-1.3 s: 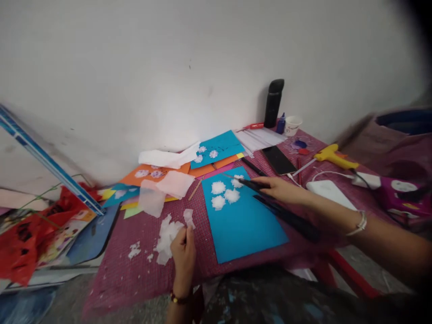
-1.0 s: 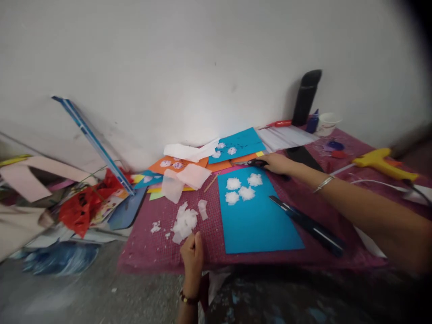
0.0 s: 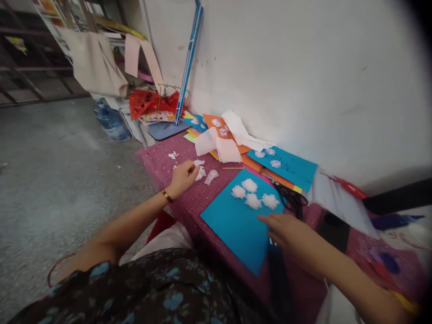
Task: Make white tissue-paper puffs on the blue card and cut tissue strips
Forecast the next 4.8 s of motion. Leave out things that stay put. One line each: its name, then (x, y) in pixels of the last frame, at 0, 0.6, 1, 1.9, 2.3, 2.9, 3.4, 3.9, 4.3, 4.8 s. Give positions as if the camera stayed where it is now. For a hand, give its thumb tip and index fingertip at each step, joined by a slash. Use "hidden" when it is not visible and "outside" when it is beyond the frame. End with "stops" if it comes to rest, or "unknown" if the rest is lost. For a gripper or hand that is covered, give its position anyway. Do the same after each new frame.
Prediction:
white tissue sheet: (205, 142) (192, 131) (210, 208) (225, 202) (220, 227) (232, 223) (228, 211) (227, 215) (230, 211) (230, 209)
left hand: (198, 166)/(195, 171) (199, 128)/(198, 127) (195, 216)/(205, 212) (205, 188)/(206, 188) (202, 240)/(204, 243) (219, 211)/(221, 214) (207, 213)/(212, 217) (212, 207)/(203, 210) (216, 201)/(217, 201) (215, 200)/(218, 198)
right hand: (269, 231)/(255, 221) outside/(278, 288) (242, 238)/(229, 217) (246, 219)/(242, 209) (224, 258)/(230, 237) (240, 242)/(238, 241) (237, 245)/(232, 238) (239, 231)/(239, 230) (243, 223)/(249, 218) (242, 221)/(249, 216)

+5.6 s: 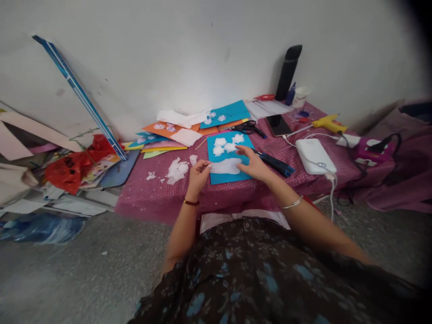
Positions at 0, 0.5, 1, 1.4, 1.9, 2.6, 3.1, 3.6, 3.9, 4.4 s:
white tissue sheet: (225, 167) (232, 166) (232, 174) (228, 172) (226, 168) (226, 169) (226, 171) (222, 168) (224, 168) (229, 167)
left hand: (211, 165)/(211, 164) (221, 168)/(218, 162) (226, 188)/(226, 172) (228, 184)/(229, 184) (214, 176)/(209, 182) (211, 170)/(209, 177) (210, 172)/(207, 172) (239, 188)/(237, 172) (239, 193)/(237, 173) (225, 165)/(228, 160)
right hand: (237, 165)/(233, 147) (237, 156)/(239, 157) (247, 174)/(246, 159) (252, 185)/(238, 174) (242, 166)/(241, 168) (242, 165)/(239, 159) (241, 166)/(240, 161) (240, 165)/(238, 160) (247, 164)/(241, 158) (261, 130)/(258, 130)

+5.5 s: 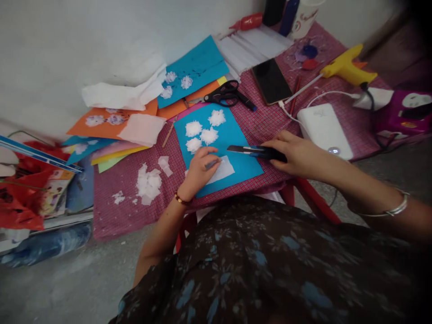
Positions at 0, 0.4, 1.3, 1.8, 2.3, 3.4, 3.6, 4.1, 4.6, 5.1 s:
blue and black utility knife: (262, 152) (254, 162) (254, 178) (257, 183) (258, 180) (259, 164) (258, 163) (264, 174) (257, 169) (258, 176)
white tissue sheet: (216, 170) (217, 173) (215, 174) (215, 173) (213, 173) (226, 169) stops
left hand: (219, 162)/(220, 164) (220, 165)/(221, 167) (229, 165)/(223, 146) (228, 164)/(222, 147) (210, 171)/(210, 164) (227, 172)/(227, 153) (226, 189)/(240, 158) unknown
right hand: (271, 159)/(259, 148) (266, 164)/(252, 157) (264, 184)/(252, 176) (270, 189)/(257, 183) (269, 187)/(259, 179) (269, 163)/(257, 158) (268, 161)/(256, 158) (277, 175)/(264, 168) (267, 171)/(255, 164) (270, 179)/(257, 172)

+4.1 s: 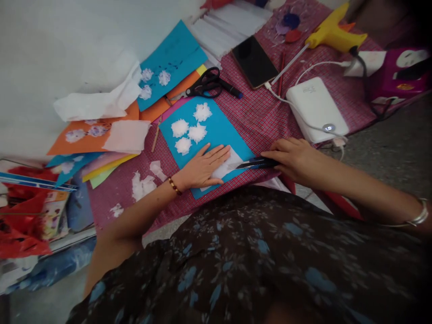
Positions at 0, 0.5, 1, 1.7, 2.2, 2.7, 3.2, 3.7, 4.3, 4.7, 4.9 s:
blue and black utility knife: (260, 163) (252, 159) (254, 166) (249, 164) (249, 173) (248, 172) (244, 175) (240, 173) (240, 180) (231, 179) (229, 184)
right hand: (273, 162)/(259, 157) (262, 159)/(249, 155) (266, 168)/(252, 162) (257, 164)/(243, 161) (258, 176)/(244, 169) (258, 175)/(245, 169) (252, 178)/(240, 173) (247, 175)/(236, 171) (249, 184)/(238, 175) (237, 182)/(227, 176) (235, 188)/(223, 181)

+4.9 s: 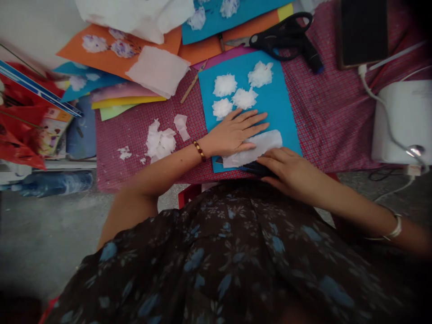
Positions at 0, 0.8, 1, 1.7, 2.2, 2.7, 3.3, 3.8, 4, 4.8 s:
blue and black utility knife: (258, 168) (310, 166) (295, 192) (285, 186) (282, 187) (290, 182) (273, 181) (268, 196) (260, 201) (333, 142)
left hand: (255, 147)/(270, 127) (234, 132)/(237, 131) (230, 149)/(232, 149) (229, 149)/(230, 151) (229, 149)/(230, 151) (230, 152)/(229, 151) (232, 147)/(230, 152) (232, 144)/(229, 150) (240, 148)/(231, 146) (235, 139)/(228, 141)
right hand: (263, 175)/(252, 163) (311, 175)/(304, 156) (301, 192)/(288, 175) (288, 186)/(275, 171) (286, 187)/(274, 171) (293, 184)/(280, 167) (273, 178)/(263, 163) (270, 189)/(259, 173) (264, 184)/(253, 170) (317, 130)/(318, 110)

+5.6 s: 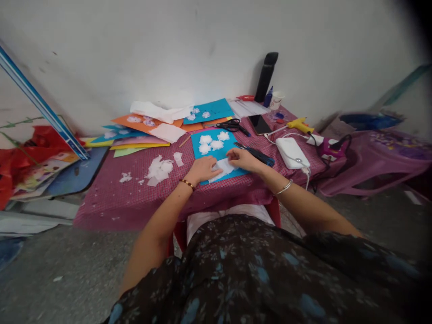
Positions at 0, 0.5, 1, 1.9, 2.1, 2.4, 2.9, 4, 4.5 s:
white tissue sheet: (222, 168) (218, 161) (222, 162) (236, 163) (238, 170) (236, 193) (244, 188) (254, 212) (234, 189)
left hand: (222, 171)/(213, 168) (216, 166)/(212, 168) (216, 170)/(209, 171) (232, 176)/(231, 162) (238, 181)/(233, 180) (236, 200)/(228, 200) (226, 193)/(221, 187) (222, 205)/(215, 198) (218, 192)/(212, 190)
right hand: (229, 162)/(226, 158) (236, 155)/(234, 151) (224, 154)/(222, 154) (240, 158)/(243, 160) (251, 167)/(253, 166) (244, 193)/(245, 189) (262, 188)/(261, 186) (298, 213)/(281, 217) (254, 187)/(257, 188)

